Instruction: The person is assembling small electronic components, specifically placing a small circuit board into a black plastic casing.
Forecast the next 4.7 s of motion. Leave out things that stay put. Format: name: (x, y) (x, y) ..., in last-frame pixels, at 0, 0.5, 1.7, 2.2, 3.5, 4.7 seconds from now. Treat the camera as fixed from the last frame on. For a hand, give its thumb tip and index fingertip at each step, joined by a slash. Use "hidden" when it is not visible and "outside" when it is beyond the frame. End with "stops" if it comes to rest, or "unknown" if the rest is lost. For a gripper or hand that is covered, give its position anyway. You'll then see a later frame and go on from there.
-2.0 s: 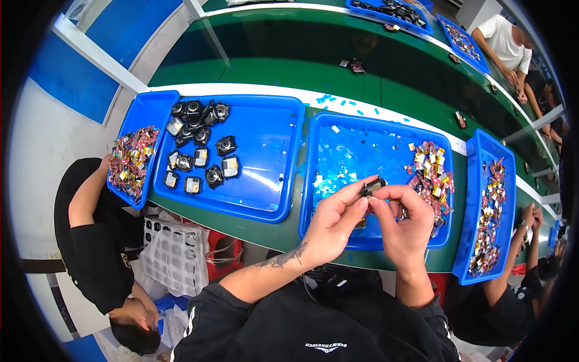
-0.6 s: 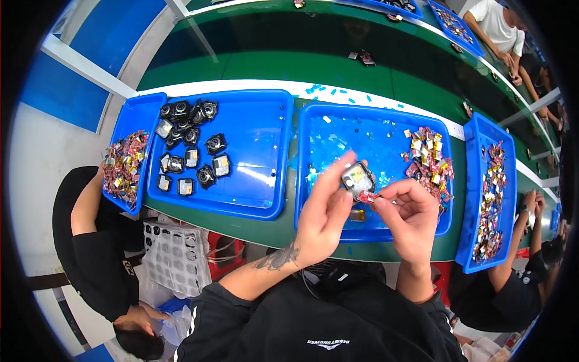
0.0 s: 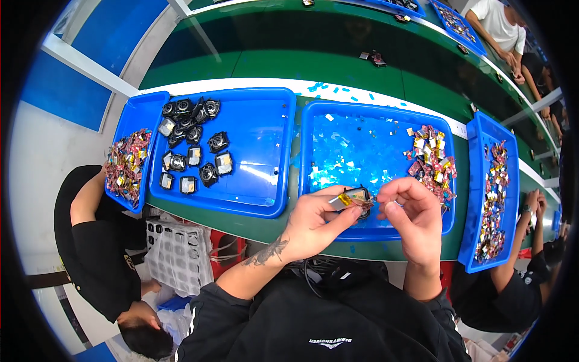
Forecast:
black plastic casing: (356, 199) (361, 209) (364, 182) (357, 63) (404, 66) (404, 66)
red circuit board with battery: (351, 201) (357, 201) (357, 187) (350, 61) (401, 60) (401, 60)
black plastic casing: (223, 163) (223, 163) (223, 163) (223, 163) (250, 165) (369, 170)
left hand: (356, 213)/(361, 206) (360, 211)/(367, 208) (352, 200)/(345, 160) unknown
right hand: (379, 208)/(383, 195) (375, 204)/(384, 182) (374, 188)/(384, 159) (360, 65)/(367, 58) (255, 156)/(254, 146) (399, 183)/(400, 168)

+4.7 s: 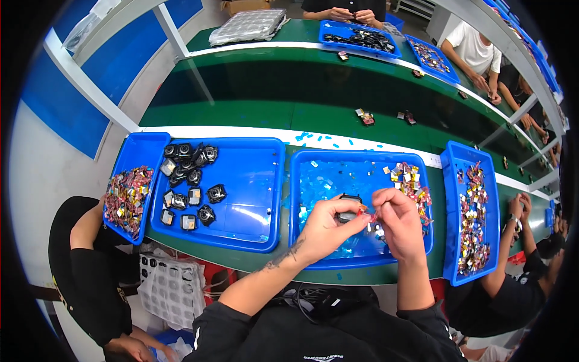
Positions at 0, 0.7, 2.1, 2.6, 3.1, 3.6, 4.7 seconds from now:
black plastic casing: (348, 206) (333, 206) (341, 214) (341, 202) (337, 212) (336, 222) (330, 220)
red circuit board with battery: (369, 217) (363, 214) (356, 230) (338, 231) (344, 230) (347, 228) (354, 228)
left hand: (368, 220)/(371, 216) (357, 218)/(353, 199) (355, 227)/(355, 221) (336, 216)/(341, 214) (322, 224)/(327, 225) (343, 248)/(344, 214) (347, 235)/(349, 228)
right hand: (375, 215)/(376, 202) (382, 211)/(392, 185) (369, 215)/(368, 218) (356, 208)/(350, 191) (359, 229)/(361, 225) (362, 228)/(365, 223) (360, 233)/(360, 228)

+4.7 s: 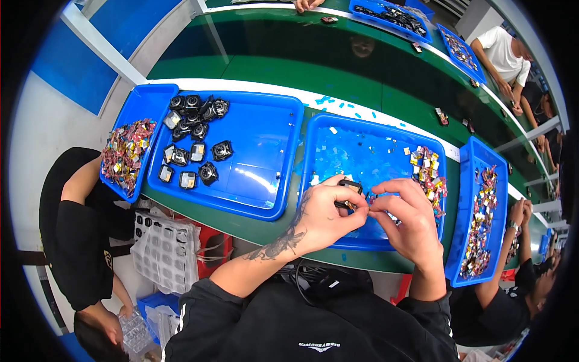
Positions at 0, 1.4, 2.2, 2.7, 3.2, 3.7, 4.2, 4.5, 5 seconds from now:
black plastic casing: (348, 194) (361, 201) (376, 189) (375, 189) (378, 203) (368, 187) (373, 200) (367, 202) (363, 207)
red circuit board with battery: (369, 206) (382, 222) (377, 221) (376, 223) (374, 230) (371, 210) (379, 223) (372, 219) (369, 224)
left hand: (360, 213)/(363, 206) (378, 222)/(377, 216) (369, 205)/(373, 175) (366, 207)/(373, 180) (364, 213)/(377, 186) (356, 203)/(358, 167) (348, 219)/(377, 212) (354, 220)/(367, 207) (355, 222)/(365, 213)
right hand: (376, 213)/(378, 208) (387, 216)/(389, 203) (376, 204)/(380, 199) (374, 203)/(377, 198) (376, 207)/(396, 213) (376, 220)/(380, 212) (384, 215)/(392, 201) (383, 213)/(383, 198) (375, 219)/(379, 218)

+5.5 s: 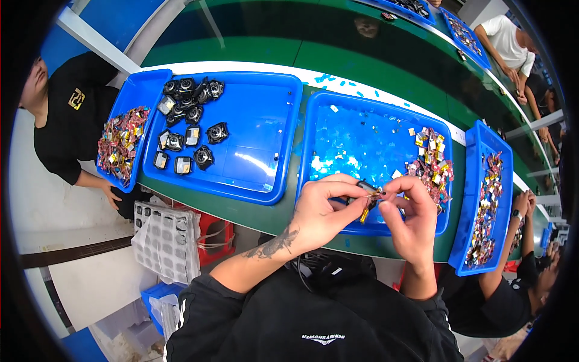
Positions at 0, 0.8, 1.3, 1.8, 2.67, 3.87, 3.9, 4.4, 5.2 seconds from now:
black plastic casing: (367, 191) (374, 181) (360, 166) (404, 81) (469, 103) stops
red circuit board with battery: (372, 201) (369, 198) (360, 185) (396, 81) (461, 99) stops
black plastic casing: (217, 133) (217, 133) (217, 133) (221, 125) (351, 148) (352, 183) (352, 184) (337, 167) (365, 176)
red circuit board with battery: hidden hidden hidden hidden (431, 162) (372, 202) (372, 203) (363, 182) (356, 206)
left hand: (360, 202)/(367, 194) (364, 198)/(364, 173) (359, 184)/(350, 136) (225, 135)/(223, 117) (364, 182)/(380, 156) (365, 210)/(359, 199) (363, 209)/(357, 198) (360, 189)/(360, 183) (350, 196)/(352, 156)
right hand: (380, 200)/(388, 190) (374, 196)/(390, 192) (378, 177)/(388, 148) (399, 86)/(411, 81) (440, 160)/(432, 154) (375, 202)/(375, 203) (373, 203)/(373, 205) (370, 184)/(375, 169) (364, 181)/(363, 174)

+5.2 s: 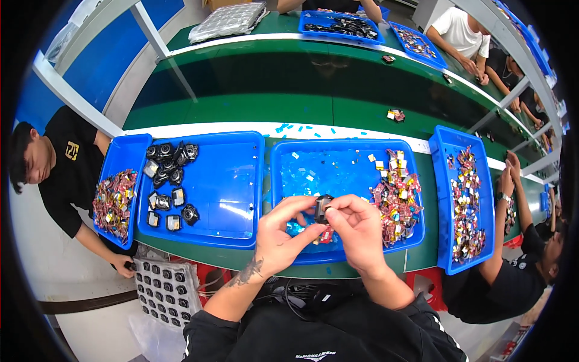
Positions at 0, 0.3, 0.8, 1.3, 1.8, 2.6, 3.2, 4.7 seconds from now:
black plastic casing: (323, 209) (317, 200) (317, 206) (317, 207) (320, 214) (316, 218) (308, 220) (362, 112)
red circuit board with battery: (325, 235) (335, 216) (313, 228) (316, 233) (318, 239) (319, 239) (316, 232) (364, 111)
black plastic casing: (190, 214) (190, 214) (190, 214) (190, 214) (190, 214) (190, 214) (190, 214) (177, 194)
left hand: (319, 228)/(313, 193) (312, 209)/(315, 185) (318, 220)/(321, 195) (319, 223)/(321, 198) (319, 226)/(321, 200) (320, 237)/(328, 223) (318, 234)/(322, 214) (189, 203)/(184, 195)
right hand: (328, 212)/(326, 207) (344, 214)/(343, 202) (329, 217)/(331, 213) (329, 216)/(330, 212) (329, 221)/(340, 219) (341, 233)/(342, 228) (332, 232)/(339, 215) (367, 101)/(377, 98)

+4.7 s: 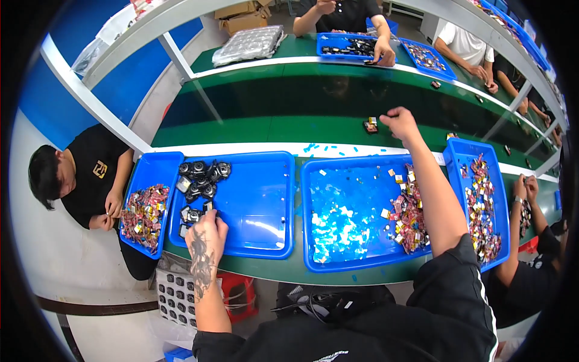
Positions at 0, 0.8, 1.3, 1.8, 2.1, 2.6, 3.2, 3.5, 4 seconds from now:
black plastic casing: (208, 210) (326, 217) (322, 215) (348, 212) (340, 212) (334, 216) (326, 216) (335, 217) (340, 213)
red circuit board with battery: hidden hidden (411, 186) (377, 227) (375, 231) (363, 228) (350, 221) (357, 226) (351, 232)
left hand: (219, 219)/(213, 212) (322, 215)/(327, 203) (324, 225)/(315, 200) (373, 235)/(373, 223) (366, 234)/(364, 226) (353, 233)/(353, 227) (348, 230)/(349, 222) (351, 233)/(355, 228) (343, 227)/(341, 198)
right hand: (379, 119)/(388, 116) (408, 197)/(410, 192) (417, 187)/(417, 179) (380, 224)/(384, 206) (375, 230)/(382, 211) (367, 232)/(373, 218) (357, 235)/(360, 233) (362, 226)/(358, 214) (355, 226)/(354, 219)

